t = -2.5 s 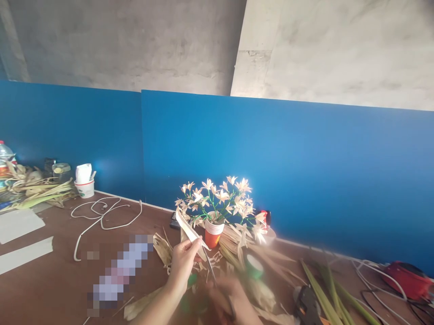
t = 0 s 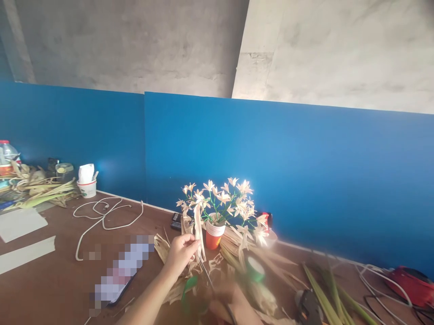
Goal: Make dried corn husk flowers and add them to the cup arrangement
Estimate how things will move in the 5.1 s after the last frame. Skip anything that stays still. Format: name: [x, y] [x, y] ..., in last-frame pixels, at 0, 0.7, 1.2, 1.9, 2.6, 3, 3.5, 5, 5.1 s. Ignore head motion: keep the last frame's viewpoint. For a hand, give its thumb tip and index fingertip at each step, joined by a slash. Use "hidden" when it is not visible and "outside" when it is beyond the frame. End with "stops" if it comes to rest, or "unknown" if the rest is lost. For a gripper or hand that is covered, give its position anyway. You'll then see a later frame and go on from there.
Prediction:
pale dried corn husk strip: [199, 233] [200, 234] [199, 234] [195, 233] [193, 233] [191, 234] [189, 236] [196, 232] [197, 232]
right hand: [204, 306]/[204, 301] [203, 307]/[203, 305] [202, 306]/[204, 306] [202, 303]/[203, 299] [202, 301]/[204, 301] [201, 298]/[205, 301] [202, 295]/[203, 296] [207, 298]/[206, 301] [207, 299]/[206, 300]

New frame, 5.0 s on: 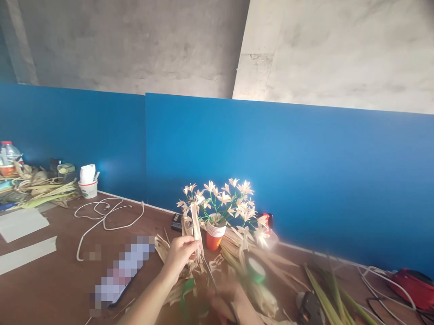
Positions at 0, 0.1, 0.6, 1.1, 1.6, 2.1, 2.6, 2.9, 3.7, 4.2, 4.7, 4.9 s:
pale dried corn husk strip: [197, 233] [197, 233] [199, 236] [202, 240] [202, 239] [198, 236] [197, 244] [186, 251] [189, 264] [198, 251] [206, 258] [204, 259]
metal scissors: [214, 284] [214, 284] [213, 285] [213, 287] [213, 287] [214, 287] [222, 279] [224, 278] [215, 281] [222, 280] [216, 279] [218, 278]
left hand: [203, 240]/[201, 246] [203, 242]/[202, 247] [203, 245]/[202, 253] [205, 250]/[202, 258] [205, 251]/[202, 258] [204, 246]/[202, 250] [209, 255]/[209, 250] [207, 245]/[205, 250] [210, 252]/[212, 262] [214, 265]/[214, 261] [213, 290]/[214, 274] [213, 285]/[211, 275]
right hand: [207, 299]/[206, 302] [207, 300]/[206, 302] [206, 303]/[206, 303] [205, 306]/[206, 304] [206, 305]/[206, 306] [209, 309]/[208, 304] [213, 294]/[209, 290] [212, 293]/[212, 285] [202, 291]/[202, 292] [210, 283]/[210, 273] [204, 291]/[207, 294] [205, 290]/[209, 292]

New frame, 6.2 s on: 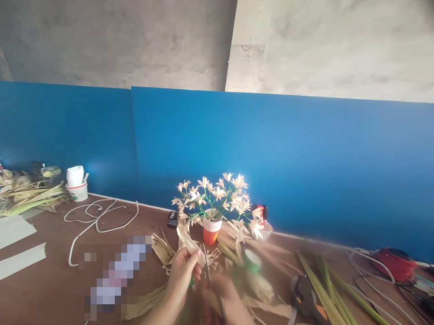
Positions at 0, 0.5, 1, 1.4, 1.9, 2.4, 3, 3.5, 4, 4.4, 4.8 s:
metal scissors: [210, 280] [211, 279] [209, 281] [209, 282] [208, 283] [207, 287] [207, 289] [207, 289] [207, 287] stops
left hand: [202, 249]/[199, 256] [202, 246]/[198, 256] [198, 240]/[199, 251] [197, 241]/[201, 251] [199, 244]/[200, 256] [194, 239]/[194, 250] [194, 241]/[196, 251] [195, 241]/[198, 252] [195, 241]/[198, 252] [195, 241]/[196, 249] [196, 243]/[194, 249]
right hand: [198, 288]/[201, 293] [198, 284]/[204, 293] [198, 290]/[206, 301] [202, 299]/[206, 297] [201, 302]/[206, 300] [204, 309]/[208, 312] [210, 307]/[211, 311] [211, 306]/[216, 315] [203, 309]/[203, 309] [203, 305]/[204, 305] [204, 302]/[205, 302]

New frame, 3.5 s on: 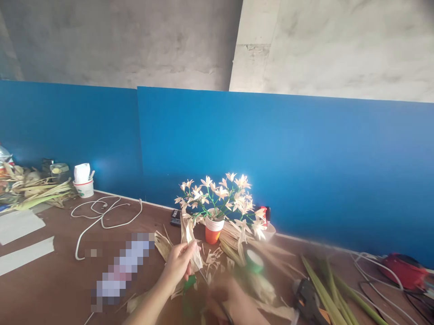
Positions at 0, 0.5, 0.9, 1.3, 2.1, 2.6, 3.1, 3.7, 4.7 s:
metal scissors: [210, 288] [209, 286] [209, 284] [210, 283] [211, 282] [211, 281] [211, 282] [212, 282] [219, 279]
left hand: [198, 239]/[200, 251] [198, 239]/[201, 251] [198, 240]/[199, 247] [199, 242]/[196, 247] [199, 244]/[198, 244] [199, 243]/[197, 243] [198, 243]/[196, 242] [198, 246]/[197, 243] [199, 246]/[199, 240]
right hand: [213, 305]/[218, 314] [205, 307]/[204, 307] [205, 303]/[206, 304] [205, 300]/[207, 301] [206, 286]/[218, 305] [210, 289]/[214, 303] [209, 289]/[218, 307] [207, 281]/[211, 297] [215, 295]/[218, 302]

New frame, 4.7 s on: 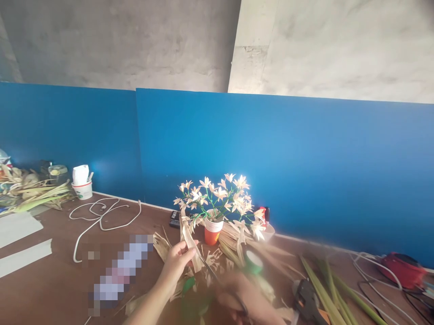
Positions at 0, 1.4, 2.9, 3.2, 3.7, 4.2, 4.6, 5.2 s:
metal scissors: [218, 281] [224, 283] [217, 283] [217, 283] [216, 283] [216, 283] [215, 284] [213, 288]
left hand: [198, 248]/[198, 241] [204, 253]/[202, 251] [198, 245]/[198, 254] [197, 245]/[200, 249] [200, 245]/[201, 252] [200, 246]/[200, 254] [200, 246]/[198, 257] [201, 251]/[198, 264]
right hand: [214, 297]/[217, 304] [220, 296]/[221, 302] [205, 293]/[210, 297] [207, 294]/[210, 293] [207, 297]/[210, 297] [207, 298]/[210, 299] [207, 299]/[214, 303] [219, 308]/[222, 314]

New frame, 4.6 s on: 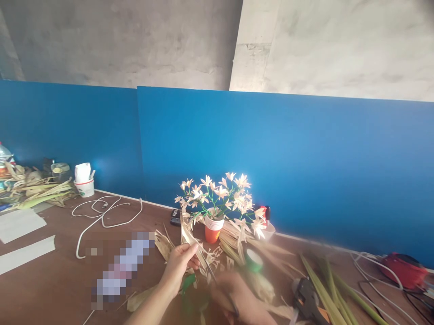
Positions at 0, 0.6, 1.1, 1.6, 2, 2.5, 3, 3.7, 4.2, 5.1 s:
left hand: [200, 243]/[198, 255] [202, 249]/[198, 261] [200, 245]/[197, 256] [199, 244]/[196, 255] [200, 245]/[198, 256] [200, 243]/[199, 252] [199, 243]/[197, 252] [200, 245]/[200, 245] [200, 245]/[199, 246] [200, 244]/[197, 248]
right hand: [208, 295]/[214, 300] [219, 304]/[223, 311] [213, 305]/[214, 309] [216, 309]/[216, 313] [218, 310]/[221, 313] [218, 304]/[226, 312] [217, 302]/[229, 311] [217, 302]/[224, 310] [211, 301]/[213, 303] [207, 298]/[208, 298]

